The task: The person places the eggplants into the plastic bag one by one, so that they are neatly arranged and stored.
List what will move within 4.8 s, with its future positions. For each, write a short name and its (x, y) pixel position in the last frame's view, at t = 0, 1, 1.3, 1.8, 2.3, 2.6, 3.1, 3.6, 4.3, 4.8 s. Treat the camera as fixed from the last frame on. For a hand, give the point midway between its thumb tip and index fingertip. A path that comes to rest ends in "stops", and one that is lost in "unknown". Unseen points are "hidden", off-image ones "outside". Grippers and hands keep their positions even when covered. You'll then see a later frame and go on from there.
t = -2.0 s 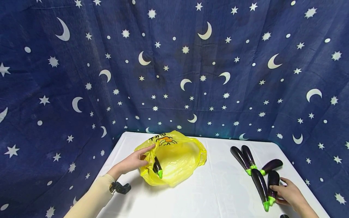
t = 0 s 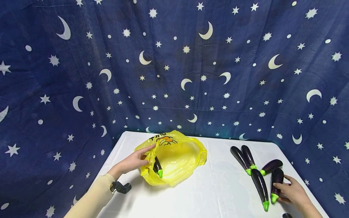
dark purple eggplant with green stem: (276, 183) (268, 166) (262, 163) (252, 161) (238, 159) (231, 158) (219, 159) (208, 161) (190, 162) (180, 161)
right hand: (283, 183) (273, 165) (269, 162) (257, 158) (243, 157) (234, 155) (223, 156) (211, 158) (192, 159) (182, 158)

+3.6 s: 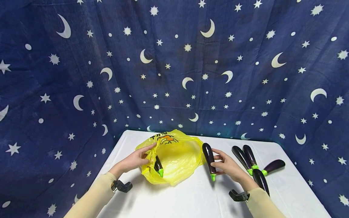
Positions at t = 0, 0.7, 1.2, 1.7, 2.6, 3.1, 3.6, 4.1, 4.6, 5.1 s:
dark purple eggplant with green stem: (209, 160) (191, 161) (181, 161) (173, 158) (163, 158) stops
right hand: (213, 157) (193, 159) (183, 157) (175, 155) (163, 153) (163, 154) (163, 154) (164, 155) (167, 153) (171, 157)

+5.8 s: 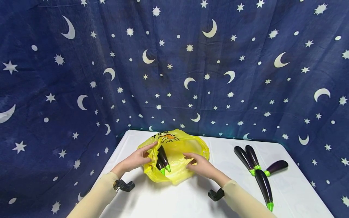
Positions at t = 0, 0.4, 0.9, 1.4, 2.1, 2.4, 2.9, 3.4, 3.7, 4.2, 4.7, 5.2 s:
right hand: (185, 161) (204, 163) (222, 163) (244, 165) (261, 170) (263, 172) (265, 177) (266, 182) (267, 183) (268, 185) (271, 187) (270, 187)

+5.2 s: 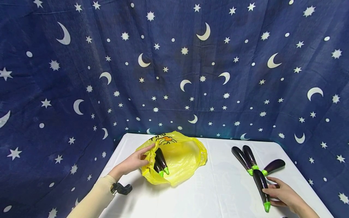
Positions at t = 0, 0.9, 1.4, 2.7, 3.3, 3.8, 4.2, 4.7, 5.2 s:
dark purple eggplant with green stem: (262, 189) (262, 189) (261, 189) (262, 188) (261, 187) (254, 178) (243, 173) (228, 169) (217, 168)
right hand: (268, 186) (267, 186) (266, 186) (266, 186) (267, 184) (259, 175) (248, 170) (231, 166) (219, 165)

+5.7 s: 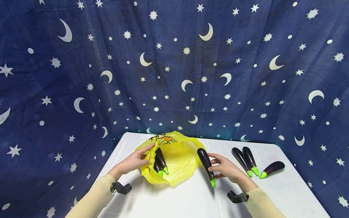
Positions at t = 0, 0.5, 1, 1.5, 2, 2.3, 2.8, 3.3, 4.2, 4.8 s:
dark purple eggplant with green stem: (207, 167) (195, 164) (187, 162) (175, 158) (169, 156) stops
right hand: (209, 163) (198, 161) (190, 159) (177, 155) (171, 153) (170, 152) (169, 153) (168, 154) (174, 154) (177, 156)

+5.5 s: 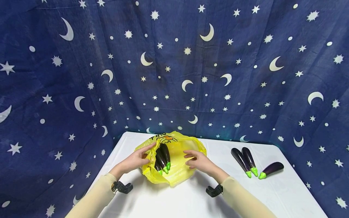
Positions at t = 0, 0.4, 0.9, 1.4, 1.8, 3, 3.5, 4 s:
right hand: (185, 158) (196, 158) (212, 156) (228, 157) (245, 160) (283, 169) (283, 171) (280, 169)

